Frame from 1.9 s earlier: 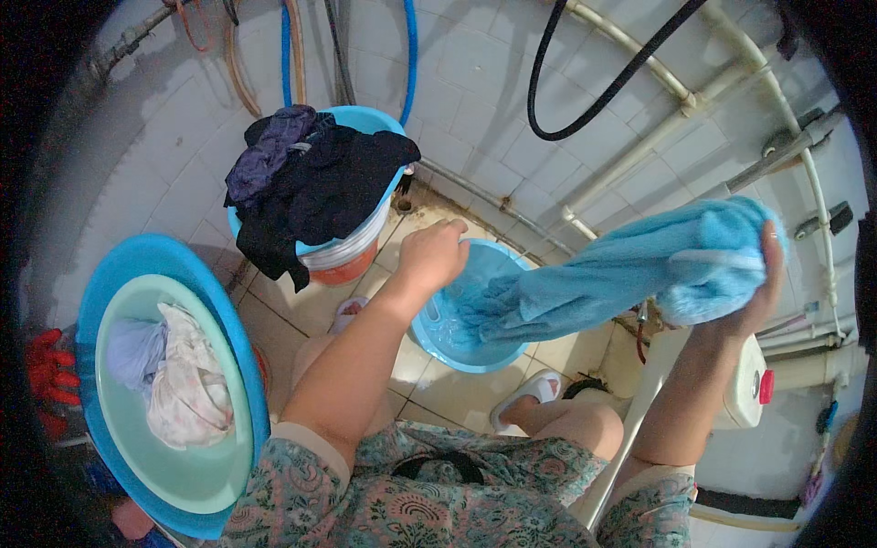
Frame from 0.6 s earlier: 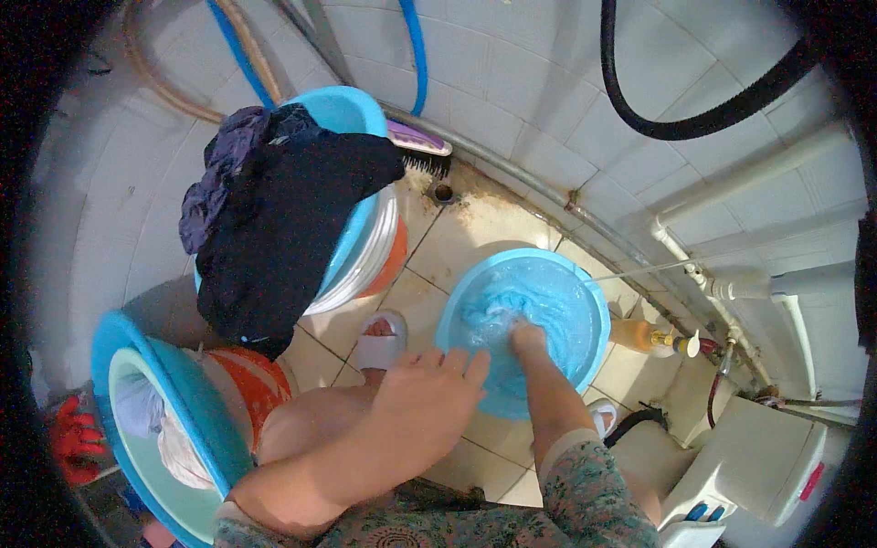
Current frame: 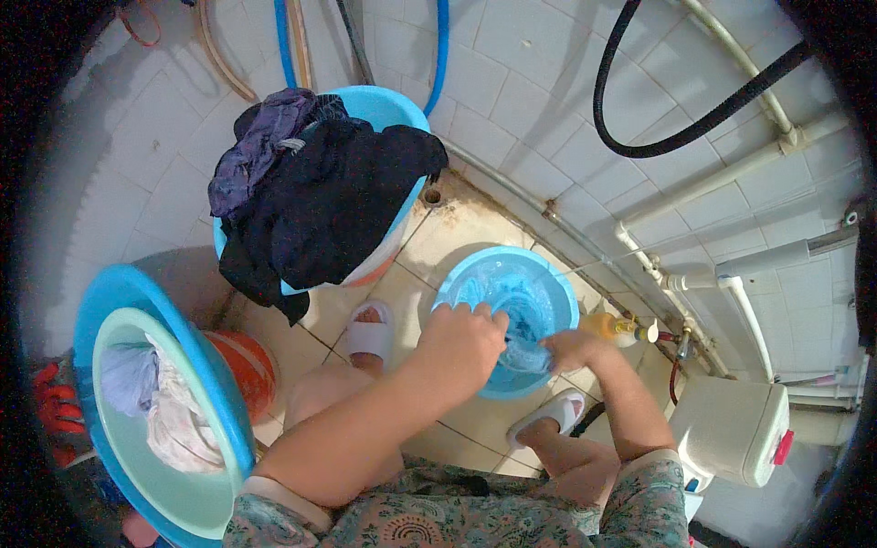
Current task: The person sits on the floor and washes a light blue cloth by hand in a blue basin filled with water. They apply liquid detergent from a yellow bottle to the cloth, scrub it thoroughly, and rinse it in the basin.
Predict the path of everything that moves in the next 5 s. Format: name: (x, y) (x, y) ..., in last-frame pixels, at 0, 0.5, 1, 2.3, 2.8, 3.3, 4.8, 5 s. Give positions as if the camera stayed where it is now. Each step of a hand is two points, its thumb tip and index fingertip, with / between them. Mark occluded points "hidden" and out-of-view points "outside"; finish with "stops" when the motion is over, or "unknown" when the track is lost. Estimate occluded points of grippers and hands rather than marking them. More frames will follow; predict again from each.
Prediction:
light blue cloth: (518, 329) (503, 317) (509, 314) (526, 332) stops
left hand: (500, 348)/(491, 324) (477, 345)/(475, 315) (497, 352)/(493, 327) (488, 350)/(483, 328) (477, 352)/(473, 329) (493, 355)/(486, 333) (571, 346)/(581, 322) (594, 325)/(600, 304)
right hand: (555, 374)/(541, 347) (467, 347)/(467, 323) (484, 353)/(486, 337) unknown

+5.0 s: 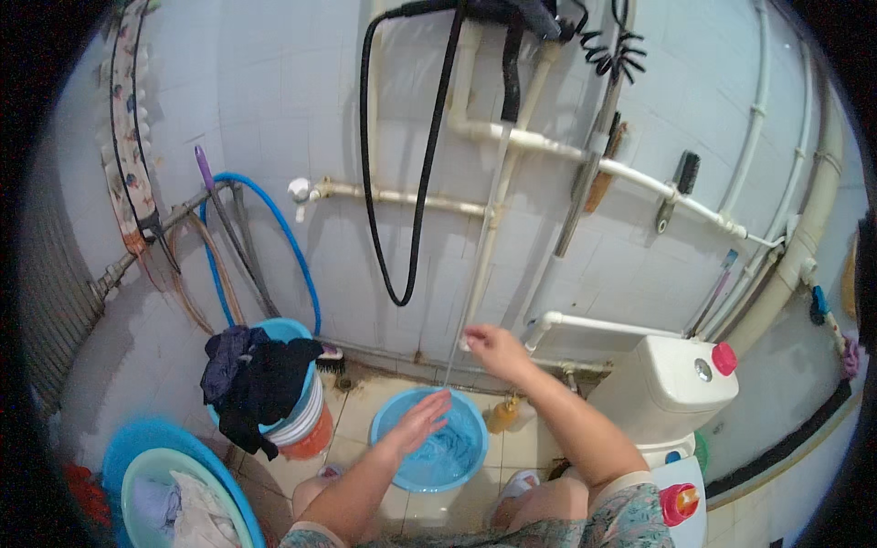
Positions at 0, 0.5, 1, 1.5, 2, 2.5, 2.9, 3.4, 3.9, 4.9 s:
light blue wash basin: (429, 440) (429, 440) (429, 440) (429, 440) (429, 440) (429, 440) (429, 440) (429, 445) (432, 456) (431, 462)
black faucet lever: (543, 19) (546, 33) (544, 28) (529, 53) (521, 12) (531, 27) hidden hidden hidden hidden
left hand: (437, 402)/(445, 392) (412, 369)/(441, 365) (405, 365)/(440, 362) (406, 373)/(441, 371) (460, 295)/(465, 281) (477, 274)/(482, 269) (404, 378)/(413, 376) (373, 382)/(379, 379) (380, 401)/(386, 397) (382, 393)/(387, 387)
right hand: (470, 342)/(469, 332) (545, 72)/(549, 34) (552, 70)/(562, 23) (535, 87)/(552, 28) (534, 84)/(538, 32) (504, 126)/(529, 78) (453, 395)/(462, 375) (418, 489)/(421, 479) (419, 501)/(424, 497) (429, 474)/(437, 473)

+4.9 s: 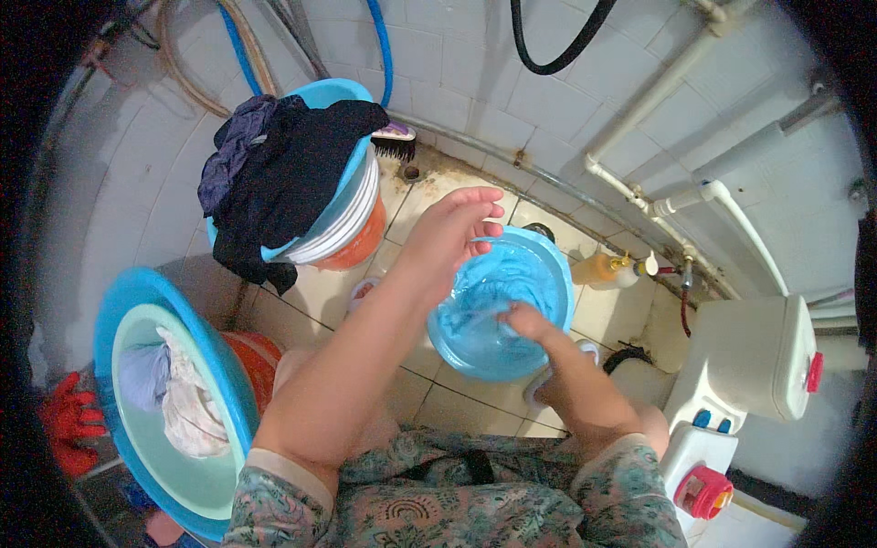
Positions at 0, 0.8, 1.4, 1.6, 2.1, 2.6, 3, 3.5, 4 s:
light blue cloth: (502, 299) (563, 313) (547, 314) (503, 305) (499, 308) (519, 298) (562, 342) (559, 361) (556, 358)
left hand: (487, 207)/(494, 197) (541, 286)/(546, 269) (510, 317)/(511, 284) (473, 298)/(474, 273) (481, 315)/(484, 305) (484, 306)/(475, 287) (515, 306)/(509, 284) (521, 291)/(517, 274) (519, 311)/(509, 290)
right hand: (495, 319)/(503, 317) (648, 285)/(633, 283) (563, 284)/(565, 283) (588, 284)/(593, 275) (598, 325)/(606, 315) (580, 311)/(586, 307) (584, 313)/(589, 306) (741, 456)/(746, 444) (710, 499)/(721, 482)

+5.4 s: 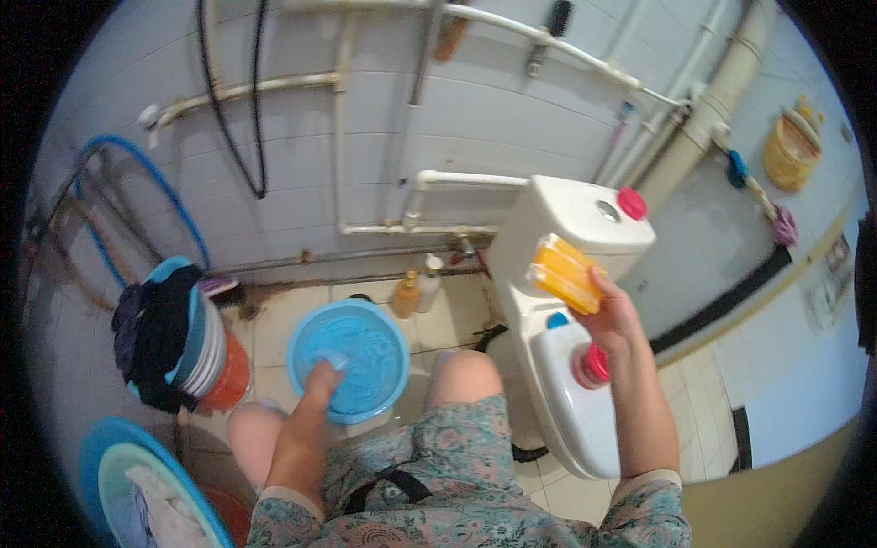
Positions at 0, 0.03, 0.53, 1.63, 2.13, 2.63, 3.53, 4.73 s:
light blue cloth: (348, 356) (355, 355) (358, 371) stops
yellow soap bar: (566, 274) (547, 267) (363, 310) (359, 311) (357, 315) (358, 322) (370, 315) (368, 307)
left hand: (349, 371)/(335, 363) (351, 370)/(337, 363) (352, 314)/(359, 304) (341, 307)/(338, 293) (344, 304)/(341, 293) (337, 302)/(343, 294) (343, 315)/(341, 304) (336, 311)/(339, 304)
right hand: (598, 268)/(582, 268) (575, 262)/(561, 263) (383, 301)/(373, 302) (378, 307)/(374, 310) (373, 311)/(372, 311) (372, 316)/(372, 316) (384, 304)/(381, 313) (384, 296)/(382, 304)

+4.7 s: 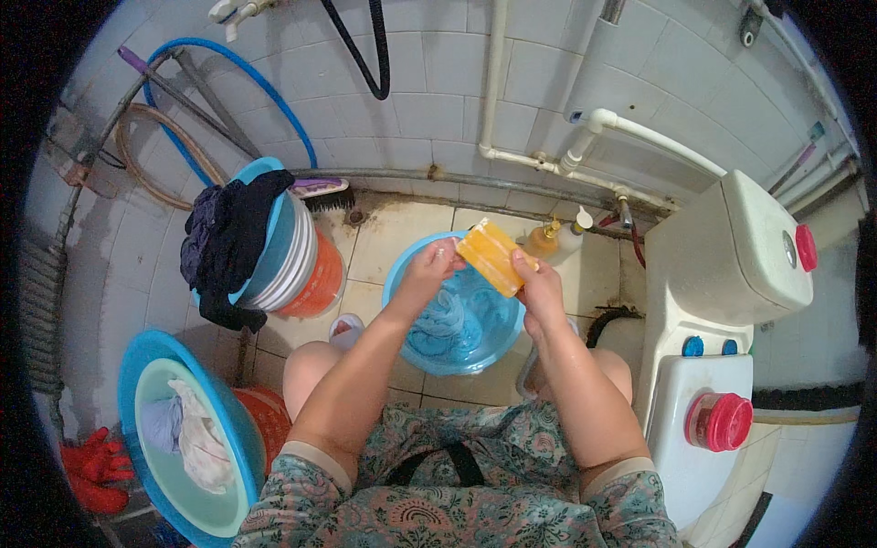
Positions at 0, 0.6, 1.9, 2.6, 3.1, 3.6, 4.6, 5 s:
yellow soap bar: (493, 258) (451, 261) (445, 266) (450, 271) (453, 273) (437, 253) (470, 270) (652, 306)
small white soap piece: hidden hidden hidden hidden (750, 405) (521, 285) hidden hidden
left hand: (452, 252)/(458, 242) (430, 250)/(442, 255) (419, 252)/(434, 259) (426, 255)/(440, 261) (428, 255)/(442, 260) (402, 242)/(419, 242) (428, 252)/(452, 265) (417, 254)/(434, 268)
right hand: (517, 250)/(512, 256) (616, 311)/(623, 289) (695, 433)/(700, 416) (702, 414)/(709, 415) (758, 374)/(749, 402) (522, 273)/(523, 279) (481, 256)/(482, 263) (693, 303)/(667, 297)

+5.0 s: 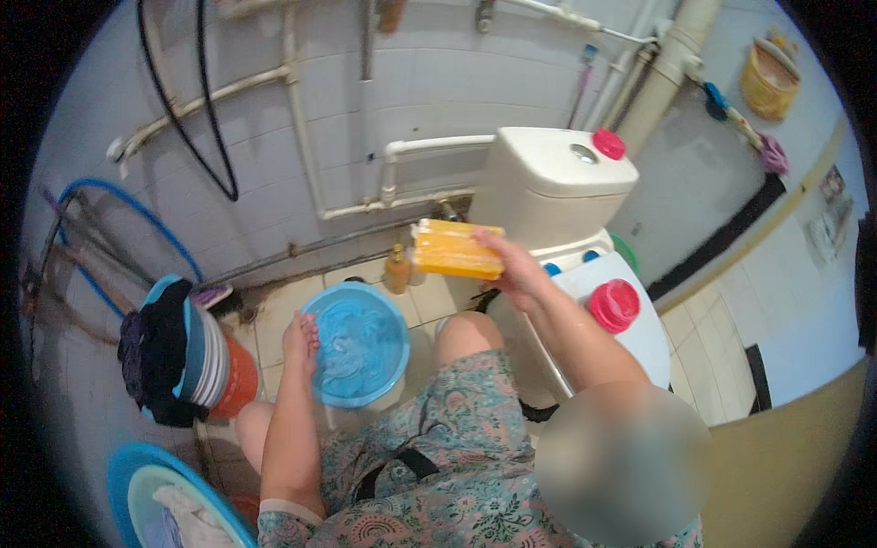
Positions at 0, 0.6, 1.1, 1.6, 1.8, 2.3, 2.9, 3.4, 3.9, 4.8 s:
light blue cloth: (354, 349) (354, 349) (354, 349) (354, 349) (354, 349) (352, 354) (345, 345) (309, 315) (320, 309) (312, 321)
yellow soap bar: (456, 249) (645, 284) (626, 301) stops
small white soap piece: hidden hidden hidden (370, 308) (349, 322) (353, 287) (338, 309) hidden hidden hidden
left hand: (296, 310)/(313, 317) (298, 315)/(313, 323) (304, 315)/(318, 321) (301, 322)/(311, 326) (320, 344)/(320, 343) (367, 382)/(363, 363) (337, 330)/(329, 337) (289, 290)/(300, 288) (276, 295)/(295, 298) (305, 295)/(321, 291)
right hand: (482, 228)/(471, 240) (648, 274)/(664, 275) (623, 289)/(643, 286) (369, 305)/(375, 312) (348, 314)/(348, 318) (358, 279)/(358, 289) (339, 301)/(339, 309) (320, 359)/(311, 322) (334, 281)/(345, 293) (309, 309)/(305, 279)

